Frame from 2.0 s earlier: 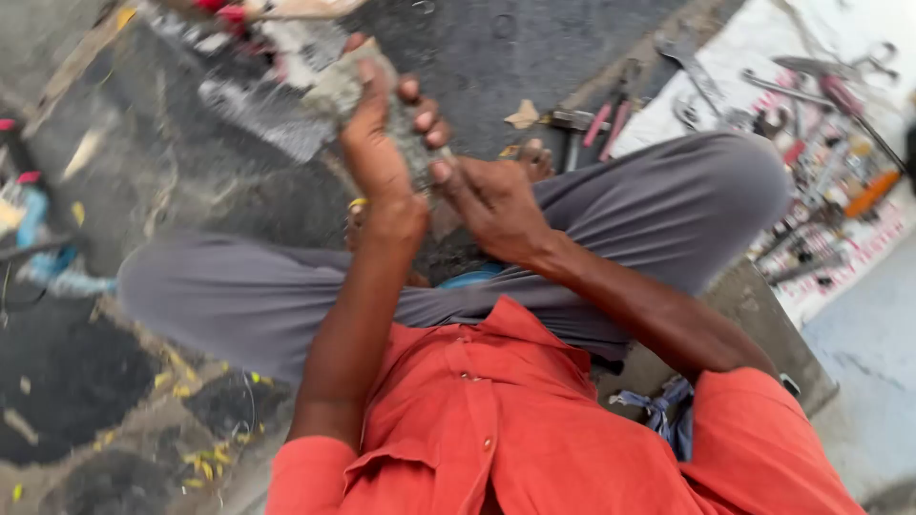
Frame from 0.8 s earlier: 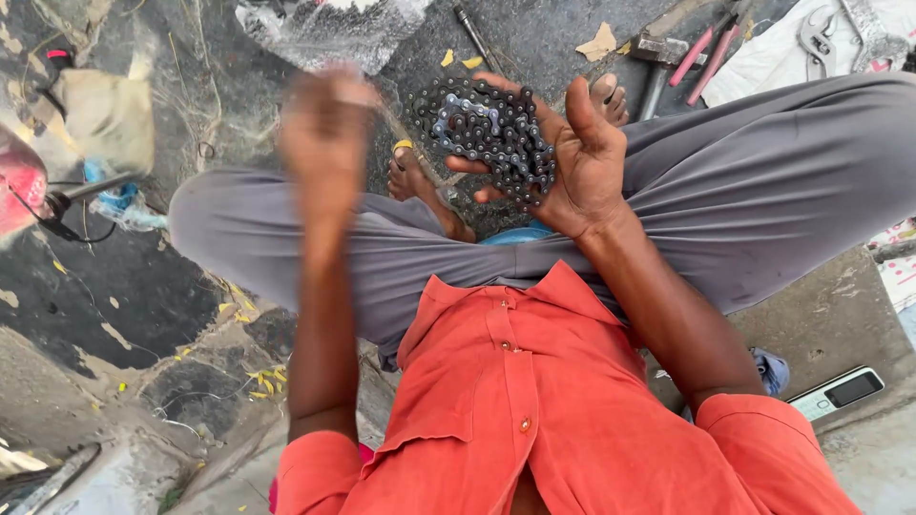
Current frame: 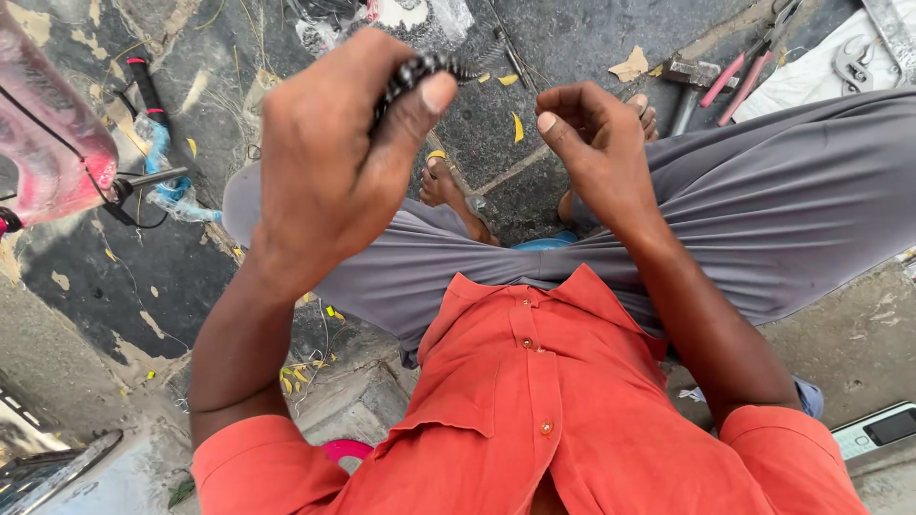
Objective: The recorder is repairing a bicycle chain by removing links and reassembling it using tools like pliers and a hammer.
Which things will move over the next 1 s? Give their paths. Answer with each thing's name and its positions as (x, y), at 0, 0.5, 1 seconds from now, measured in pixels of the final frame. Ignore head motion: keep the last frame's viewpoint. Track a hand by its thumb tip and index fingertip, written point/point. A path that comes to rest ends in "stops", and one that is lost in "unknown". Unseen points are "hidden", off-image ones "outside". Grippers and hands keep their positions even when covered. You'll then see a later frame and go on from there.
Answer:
black bicycle chain: (412, 77) (381, 60) outside
left hand: (440, 78)/(410, 75) outside/(373, 10) (428, 24)/outside
right hand: (541, 121)/(544, 104) (413, 139)/(412, 95) outside

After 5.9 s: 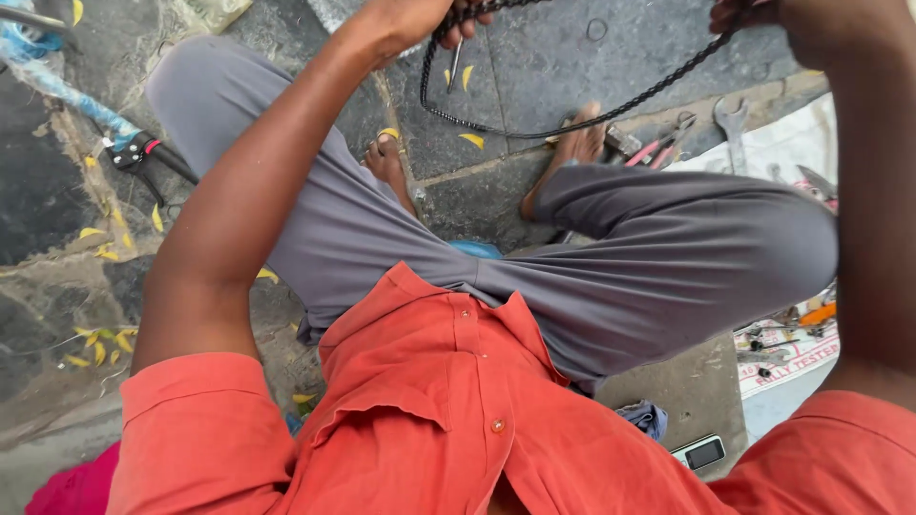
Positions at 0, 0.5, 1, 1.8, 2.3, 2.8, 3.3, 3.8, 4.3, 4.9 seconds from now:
black bicycle chain: (572, 126) (572, 71) (644, 15) (644, 36) (646, 36) (641, 40) (646, 37) (647, 37) stops
pink-handled pliers: (663, 145) (663, 145) (684, 114) (716, 69) (694, 68) (677, 72) (689, 72) (679, 75) (681, 76) (688, 77)
left hand: outside/(474, 19) outside outside outside/(637, 10) (654, 2)/(643, 10) (649, 9)/(641, 20) outside/(649, 7) (661, 3)/(652, 11) outside/(658, 6) (667, 6)/(657, 13)

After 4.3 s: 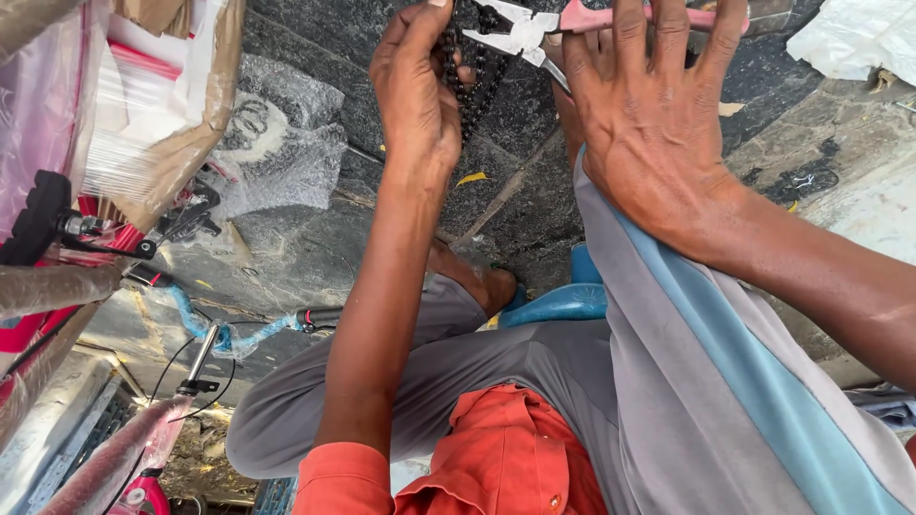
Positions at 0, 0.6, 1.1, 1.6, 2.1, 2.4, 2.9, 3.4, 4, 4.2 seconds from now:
right hand: (605, 105)/(596, 39) (598, 104)/(596, 51) (604, 94)/(606, 21) (598, 102)/(595, 34) (625, 96)/(612, 34) (602, 100)/(608, 33) (576, 90)/(598, 57) (603, 90)/(601, 23) (590, 94)/(595, 37) (594, 93)/(607, 54)

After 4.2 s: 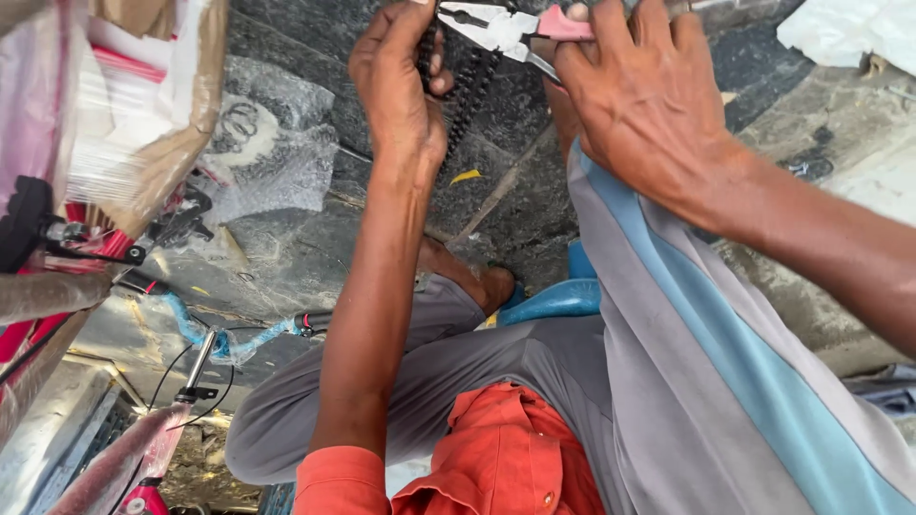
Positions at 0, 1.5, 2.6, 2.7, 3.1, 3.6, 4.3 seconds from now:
pink-handled pliers: (545, 42) (546, 31) (508, 110) (509, 112) (523, 98) stops
left hand: (419, 6)/(422, 17) (404, 9)/(409, 23) outside/(400, 4) outside/(398, 1) outside/(415, 10) outside/(423, 17) (415, 5)/(416, 21)
right hand: (575, 87)/(586, 48) (588, 80)/(578, 12) (570, 213)/(494, 163) (585, 218)/(481, 156) (607, 190)/(498, 147) (616, 184)/(505, 151) (620, 176)/(512, 152)

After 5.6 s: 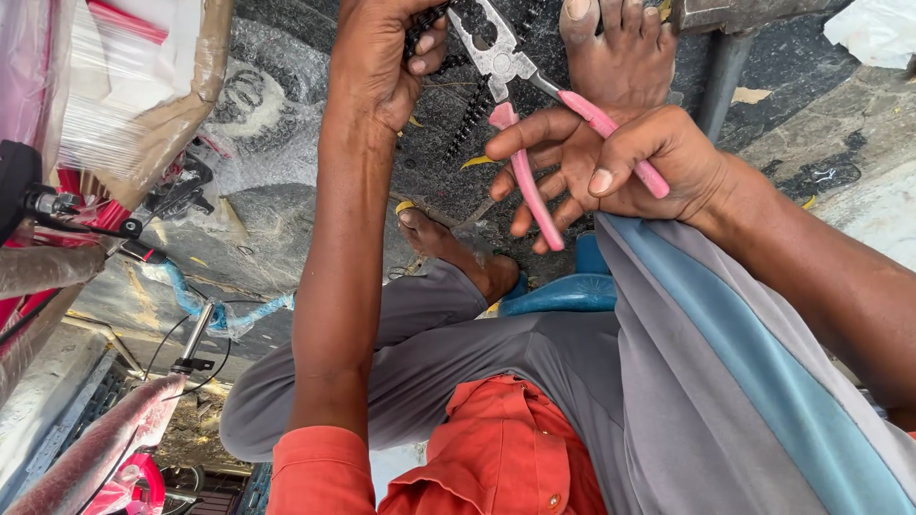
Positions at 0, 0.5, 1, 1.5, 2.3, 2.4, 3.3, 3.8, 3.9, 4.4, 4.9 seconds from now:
black bicycle chain: (457, 64) (457, 68) (456, 70) (458, 59) (452, 61) (454, 60) (457, 53) (439, 51) (437, 50) (437, 47) (444, 39)
pink-handled pliers: (525, 93) (529, 103) (529, 102) (534, 87) (524, 95) (527, 94) (547, 81) (541, 9) (541, 6) (538, 5) (549, 5)
left hand: outside outside/(435, 5) outside/(428, 6) outside outside outside outside outside outside outside outside
right hand: (614, 187)/(493, 154) (605, 192)/(497, 160) (612, 193)/(496, 161) (561, 172)/(541, 164) (608, 211)/(489, 168) (611, 212)/(489, 167) (565, 160)/(528, 86) (631, 93)/(583, 11) (626, 93)/(578, 1) (616, 96)/(578, 21) (611, 90)/(603, 31)

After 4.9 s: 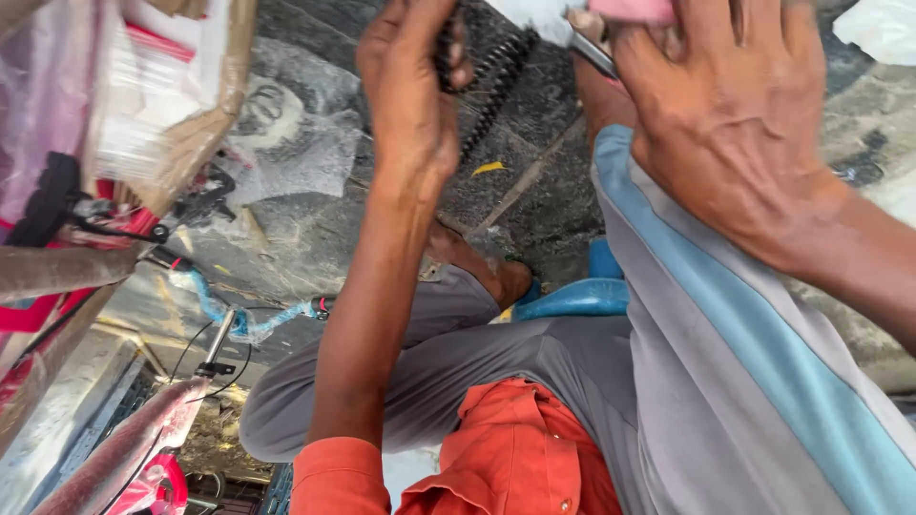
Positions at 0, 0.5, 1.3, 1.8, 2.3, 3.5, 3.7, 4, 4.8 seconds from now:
pink-handled pliers: (594, 29) (590, 33) (591, 35) (593, 35) (595, 59) (604, 35) (603, 36) (604, 47) (612, 29)
left hand: outside/(452, 21) outside/(447, 22) outside/(454, 18) outside/(453, 18) outside/(455, 18) outside/(458, 19) outside/(458, 20) outside/(466, 11) outside/(470, 5)
right hand: (662, 113)/(655, 54) (664, 101)/(638, 10) (682, 105)/(653, 45) (671, 113)/(656, 54) (665, 129)/(669, 78) (689, 113)/(655, 51) (684, 114)/(652, 53) (668, 113)/(653, 66) (700, 107)/(669, 35)

